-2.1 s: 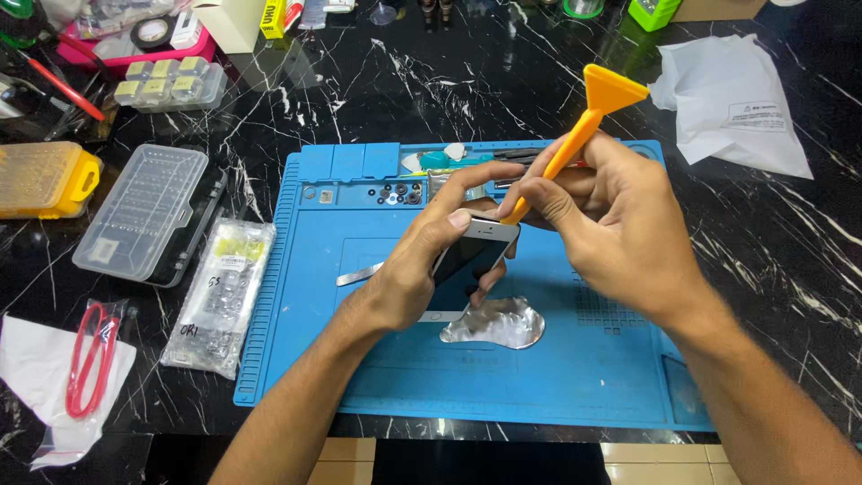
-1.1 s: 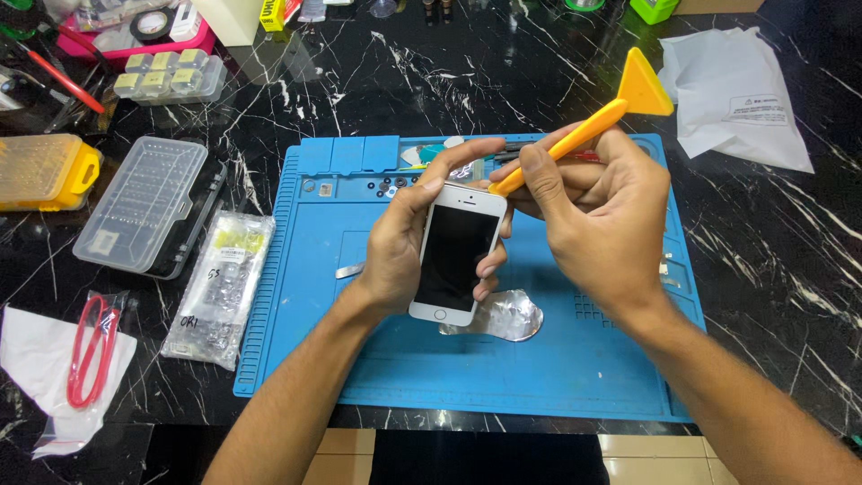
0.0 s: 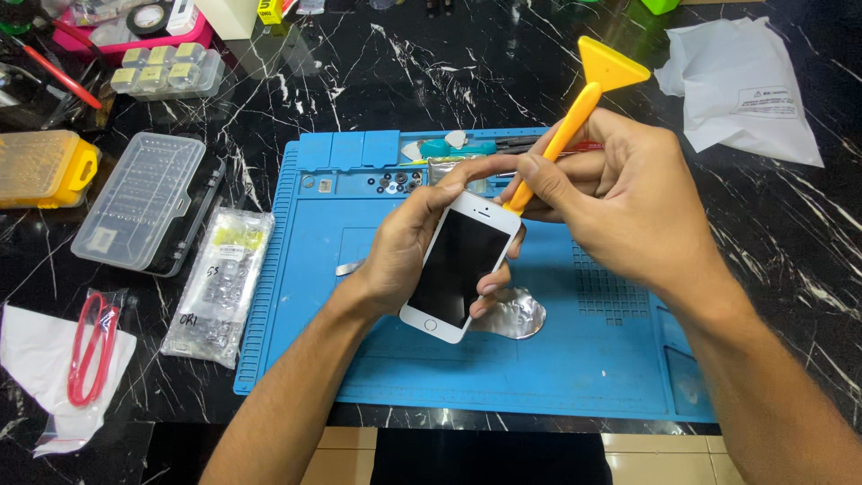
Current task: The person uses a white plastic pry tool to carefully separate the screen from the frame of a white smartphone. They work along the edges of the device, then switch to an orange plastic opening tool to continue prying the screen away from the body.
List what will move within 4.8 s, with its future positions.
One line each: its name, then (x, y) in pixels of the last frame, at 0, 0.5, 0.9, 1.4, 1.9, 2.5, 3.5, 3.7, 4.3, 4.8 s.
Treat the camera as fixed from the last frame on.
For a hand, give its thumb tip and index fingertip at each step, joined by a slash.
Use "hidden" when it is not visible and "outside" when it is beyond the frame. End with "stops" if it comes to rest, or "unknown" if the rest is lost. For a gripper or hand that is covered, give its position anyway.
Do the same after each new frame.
white smartphone: (459, 267) (464, 268) (459, 262) (456, 253) (439, 246) (443, 255) (457, 247) (459, 237) (464, 210) (455, 222)
orange plastic pry tool: (570, 124) (566, 131) (564, 128) (581, 123) (593, 147) (610, 172) (590, 150) (584, 141) (589, 148) (597, 175)
left hand: (466, 181)/(530, 161) (473, 185)/(529, 169) (462, 179)/(522, 160) (447, 172)/(502, 142) (424, 161)/(489, 119) (426, 167)/(496, 121) (431, 166)/(484, 122) (431, 170)/(476, 135) (436, 164)/(500, 131) (444, 174)/(494, 166)
right hand: (520, 166)/(527, 157) (522, 168)/(529, 166) (519, 155)/(528, 156) (526, 144)/(534, 145) (520, 155)/(531, 156) (532, 162)/(554, 167) (526, 141)/(524, 159) (527, 140)/(528, 147) (532, 141)/(548, 147) (537, 171)/(555, 168)

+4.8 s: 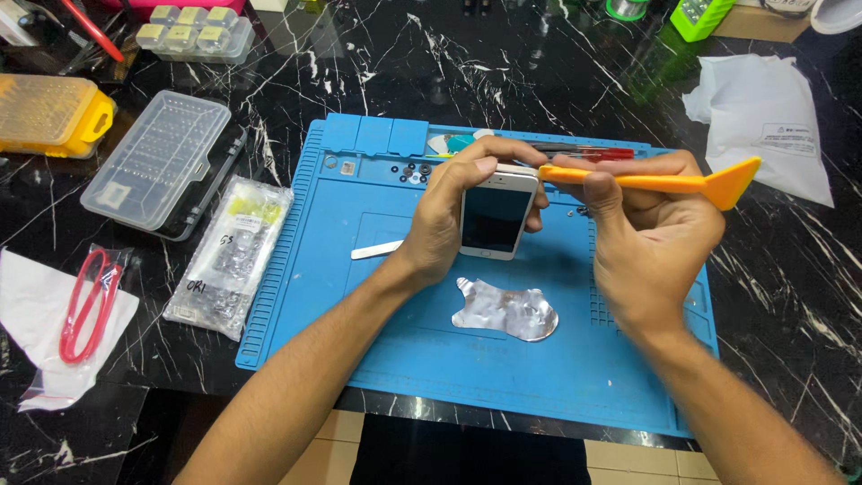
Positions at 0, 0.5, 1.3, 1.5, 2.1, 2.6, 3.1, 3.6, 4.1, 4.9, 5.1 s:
white smartphone: (496, 214) (501, 216) (507, 214) (509, 215) (509, 210) (504, 222) (508, 216) (507, 223) (520, 222) (516, 215) (513, 217)
orange plastic pry tool: (649, 182) (642, 181) (665, 186) (663, 191) (669, 210) (672, 222) (667, 215) (654, 204) (659, 220) (657, 203) (652, 203)
left hand: (493, 164)/(540, 163) (501, 172)/(542, 175) (501, 174)/(537, 179) (502, 177)/(536, 181) (509, 208)/(540, 186) (495, 231)/(530, 185) (515, 211)/(536, 174) (515, 203)/(537, 166) (528, 194)/(548, 175) (519, 185)/(536, 166) (514, 187)/(532, 166)
right hand: (590, 171)/(604, 171) (571, 173)/(590, 174) (599, 171)/(602, 174) (597, 180)/(613, 182) (609, 204)/(623, 205) (607, 222)/(627, 217) (600, 215)/(622, 212) (594, 206)/(614, 202) (590, 206)/(603, 203) (595, 193)/(615, 191) (587, 194)/(610, 192)

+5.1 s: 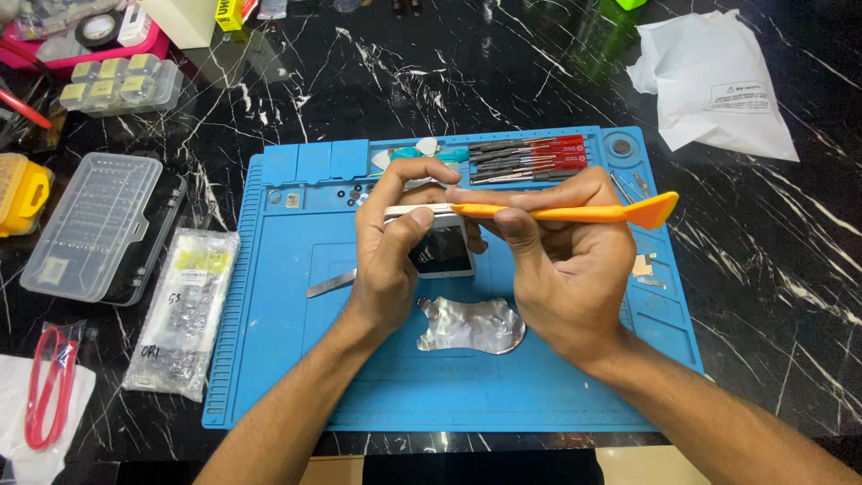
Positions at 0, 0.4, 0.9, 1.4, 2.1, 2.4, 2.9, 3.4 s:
white smartphone: (436, 242) (439, 242) (446, 239) (455, 239) (449, 237) (441, 236) (429, 239) (427, 236)
orange plastic pry tool: (568, 213) (562, 208) (570, 197) (579, 159) (561, 187) (563, 161) (566, 203) (545, 213)
left hand: (427, 214)/(451, 183) (436, 210)/(449, 184) (443, 204)/(456, 185) (450, 202)/(469, 184) (444, 201)/(483, 175) (434, 198)/(482, 175) (413, 214)/(471, 187) (404, 202)/(459, 177)
right hand: (499, 213)/(527, 205) (490, 209)/(517, 202) (499, 193)/(510, 188) (501, 174)/(525, 167) (478, 202)/(492, 193) (480, 183)/(508, 176) (493, 207)/(521, 203) (478, 209)/(501, 202)

